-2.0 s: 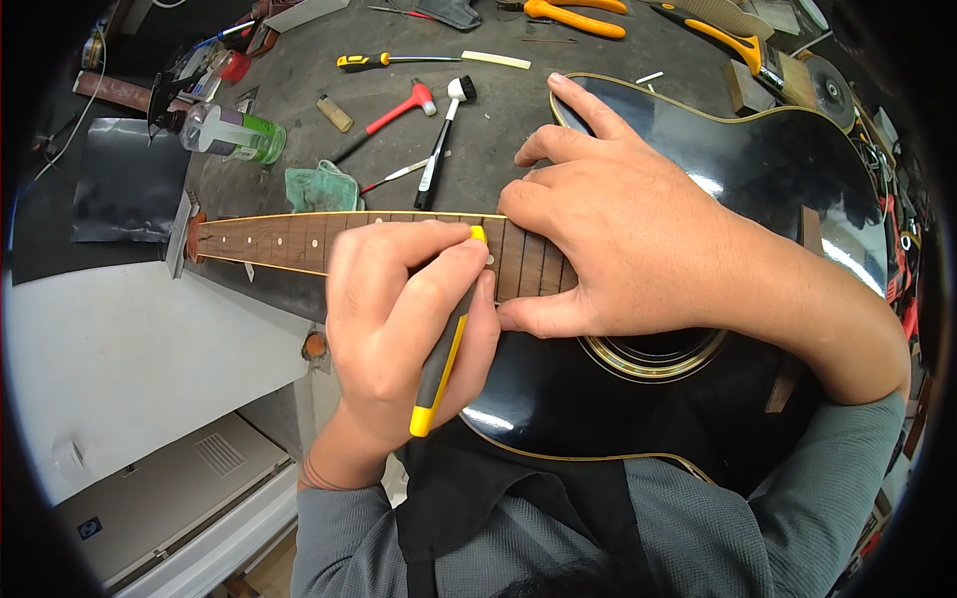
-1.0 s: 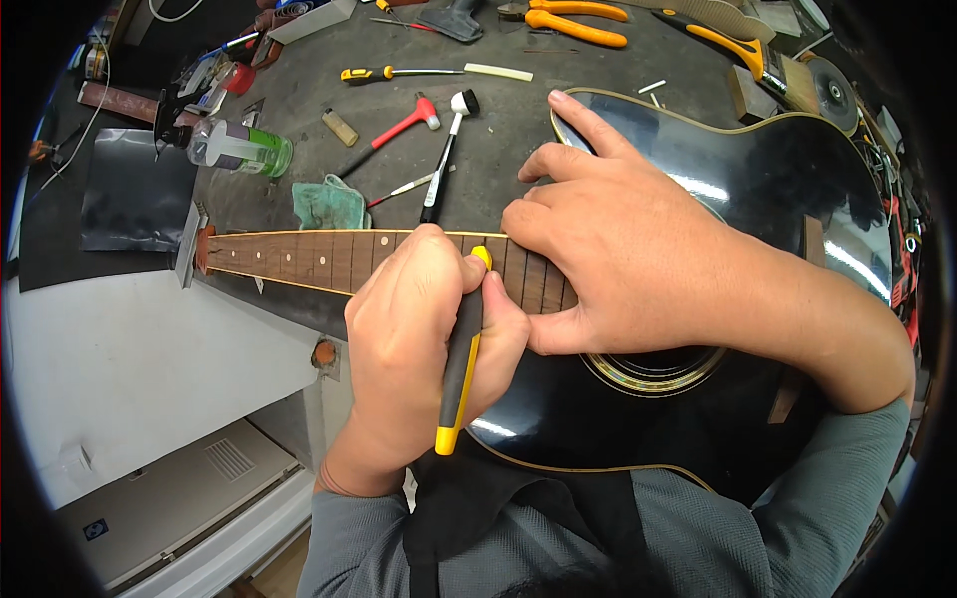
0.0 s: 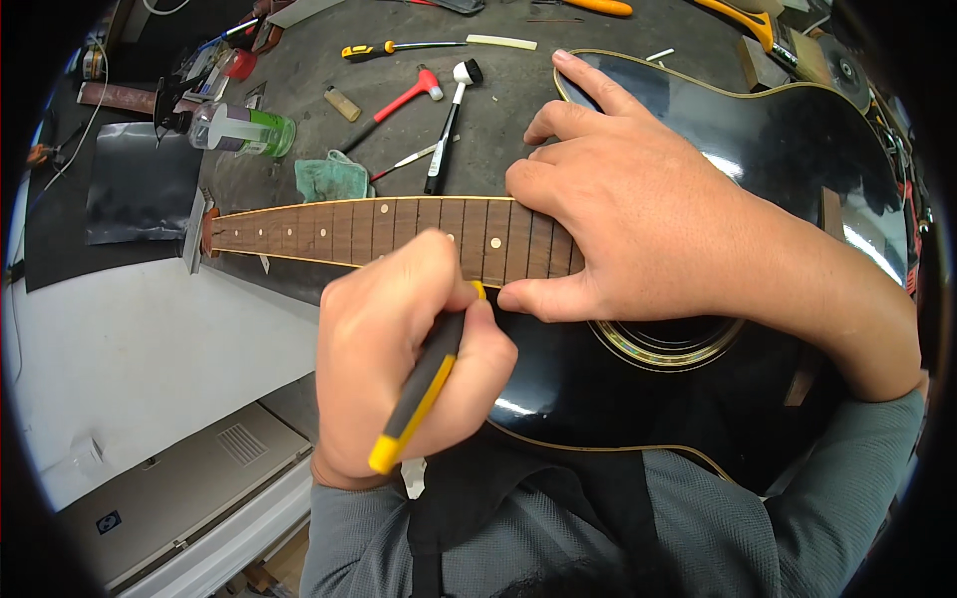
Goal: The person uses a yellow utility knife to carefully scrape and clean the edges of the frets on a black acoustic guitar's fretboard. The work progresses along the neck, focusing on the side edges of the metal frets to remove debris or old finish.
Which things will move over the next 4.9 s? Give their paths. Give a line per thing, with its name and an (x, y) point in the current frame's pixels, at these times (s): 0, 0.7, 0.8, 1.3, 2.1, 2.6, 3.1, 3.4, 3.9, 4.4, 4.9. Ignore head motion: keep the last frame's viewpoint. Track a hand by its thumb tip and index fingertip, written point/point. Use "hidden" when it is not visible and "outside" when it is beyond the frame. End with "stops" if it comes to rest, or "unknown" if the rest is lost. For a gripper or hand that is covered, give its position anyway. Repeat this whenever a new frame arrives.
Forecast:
yellow and gray utility knife: (431, 374) (452, 207) (456, 199) (479, 185) (468, 178) (485, 180) (345, 140) (387, 160) (441, 167) (453, 177) (440, 151)
left hand: (471, 316)/(443, 321) (509, 236)/(489, 189) (469, 198)/(479, 171) (489, 164)/(511, 150) (479, 144)/(503, 127) (496, 142)/(514, 136) (282, 119)/(340, 77) (413, 217)/(420, 140) (481, 233)/(465, 159) (502, 273)/(469, 193) (489, 198)/(459, 137)
right hand: (535, 282)/(555, 204) (376, 135)/(359, 146) (385, 113)/(363, 131) (420, 78)/(440, 135) (405, 54)/(398, 95) (438, 59)/(422, 83) (484, 130)/(439, 106) (502, 152)/(480, 148) (499, 154)/(488, 153) (520, 175)/(559, 165) (537, 200)/(574, 183)

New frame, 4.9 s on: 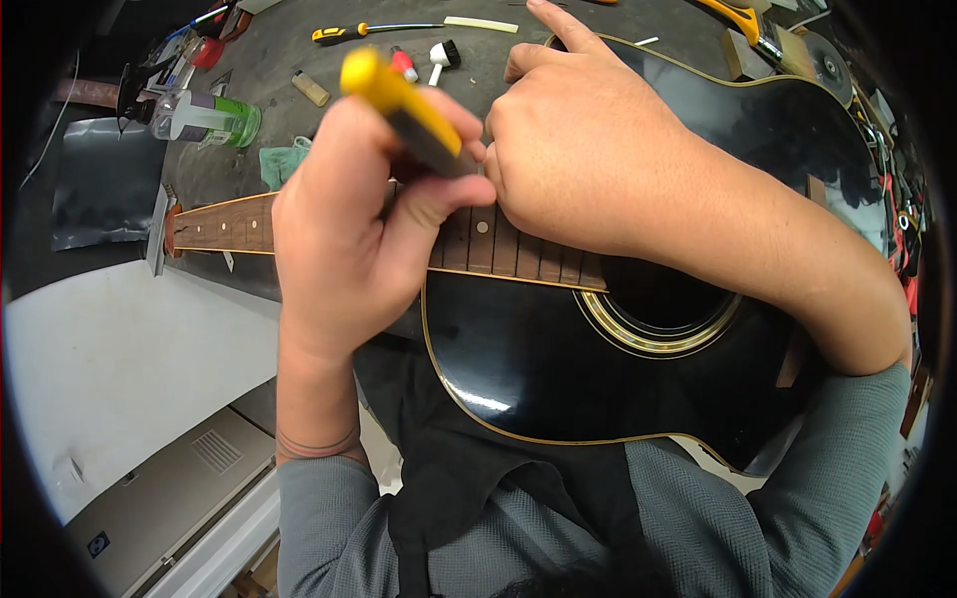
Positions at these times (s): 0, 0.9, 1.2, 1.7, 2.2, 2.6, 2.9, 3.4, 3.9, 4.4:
yellow and gray utility knife: (423, 129) (458, 316) (426, 306) (347, 159) (367, 160) (408, 152) (406, 127) (408, 83) (429, 312) (432, 314)
left hand: (475, 180)/(446, 112) (459, 254)/(467, 254) (447, 255)/(428, 248) (401, 216)/(346, 86) (423, 221)/(368, 87) (456, 232)/(422, 140) (455, 207)/(420, 128) (445, 143)/(425, 74) (446, 233)/(445, 227) (444, 255)/(445, 252)
right hand: (526, 183)/(562, 167) (522, 152)/(554, 158) (509, 144)/(532, 150) (465, 169)/(457, 155) (486, 159)/(463, 146) (509, 154)/(504, 141) (519, 151)/(540, 173) (524, 158)/(538, 173) (517, 157)/(540, 172) (526, 158)/(550, 174)

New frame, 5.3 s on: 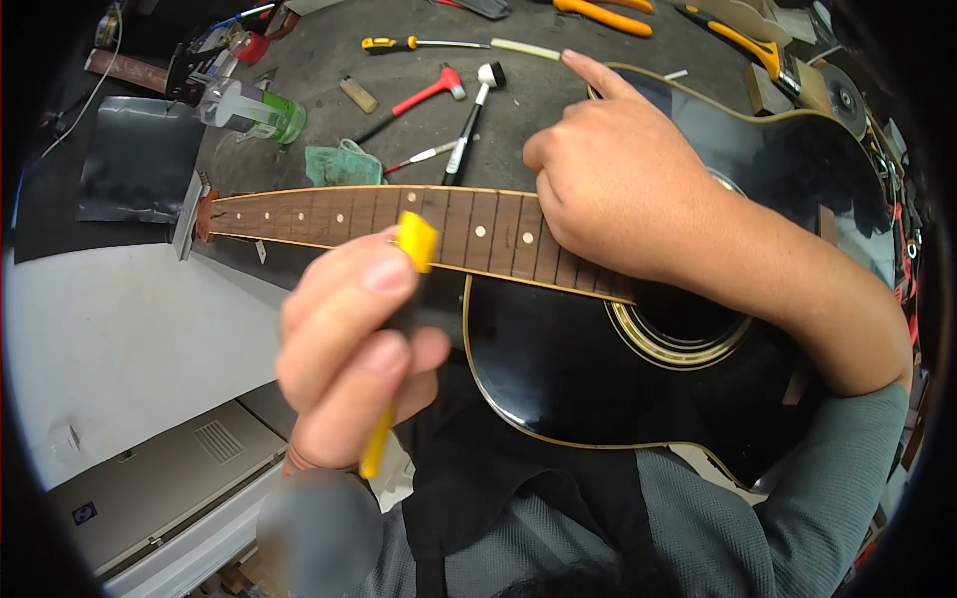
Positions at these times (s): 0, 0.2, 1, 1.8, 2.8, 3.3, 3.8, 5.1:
yellow and gray utility knife: (395, 344) (245, 238) (435, 149) (504, 163) (482, 175) (483, 172) (490, 169) (391, 290)
left hand: (443, 334)/(379, 331) (270, 245)/(219, 205) (487, 199)/(450, 134) (518, 224)/(502, 172) (497, 166)/(503, 148) (508, 155)/(511, 153) (512, 143)/(524, 138) (456, 234)/(411, 227)
right hand: (567, 175)/(579, 190) (572, 172)/(568, 187) (520, 170)/(531, 179) (475, 108)/(383, 22) (472, 76)/(416, 72) (462, 63)/(428, 76) (481, 77)/(446, 59) (506, 281)/(552, 212)

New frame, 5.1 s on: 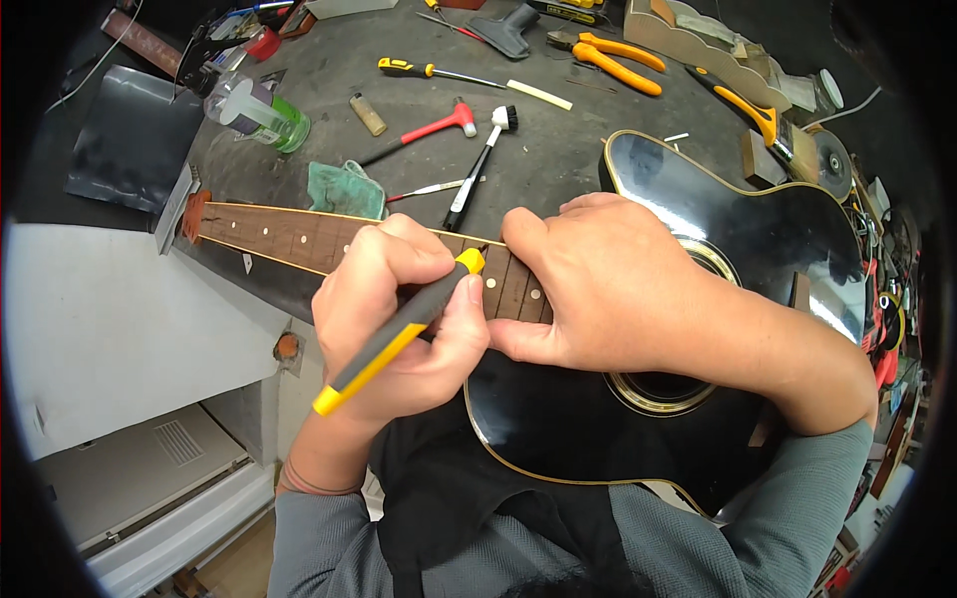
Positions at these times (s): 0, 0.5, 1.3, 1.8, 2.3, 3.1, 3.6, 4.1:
yellow and gray utility knife: (405, 327) (435, 337) (444, 359) (441, 345) (482, 262) (496, 216) stops
left hand: (470, 278)/(433, 270) (473, 277)/(456, 272) (473, 304)/(454, 308) (481, 327)/(447, 319) (522, 301)/(522, 235) (532, 204)/(528, 208) (522, 197)/(527, 179) (527, 206)/(530, 195)
right hand: (507, 324)/(556, 262) (516, 318)/(554, 260) (512, 321)/(557, 268) (511, 325)/(515, 237) (516, 230)/(434, 178) (515, 125)/(475, 124) (512, 139)/(475, 98) (526, 121)/(496, 109)

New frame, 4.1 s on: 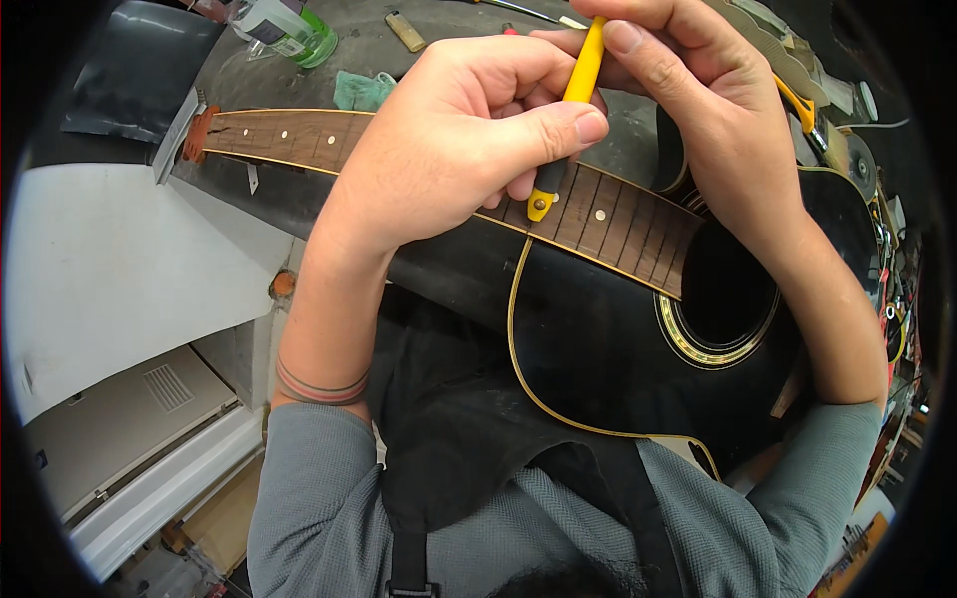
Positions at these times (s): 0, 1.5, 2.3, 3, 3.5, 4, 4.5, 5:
yellow and gray utility knife: (568, 123) (567, 114) (541, 99) (511, 106) (530, 106) (536, 104) (547, 93) (505, 206)
left hand: (610, 116)/(602, 112) (608, 100)/(608, 82) (555, 39)/(584, 71) (550, 178)/(531, 120) (555, 179)/(549, 122) (558, 176)/(553, 121) (570, 174)/(557, 106) (557, 193)/(579, 127)
right hand: (618, 32)/(582, 18) (605, 61)/outside (601, 60)/(566, 11) (561, 242)/(598, 180) (565, 269)/(597, 182) (564, 266)/(599, 183) (558, 258)/(604, 193) (561, 262)/(607, 198)

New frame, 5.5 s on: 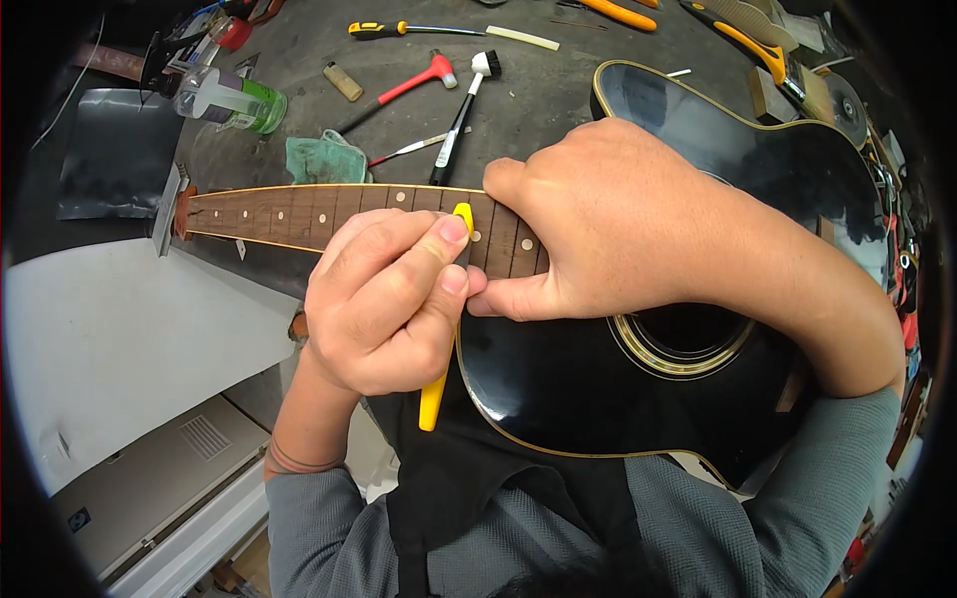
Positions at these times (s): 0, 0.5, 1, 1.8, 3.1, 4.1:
yellow and gray utility knife: (446, 317) (442, 319) (312, 183) (381, 158) (393, 272) (297, 354)
left hand: (467, 262)/(442, 279) (452, 277)/(442, 275) (368, 219)/(315, 115) (429, 216)/(398, 108) (453, 232)/(428, 200) (367, 349)/(281, 340)

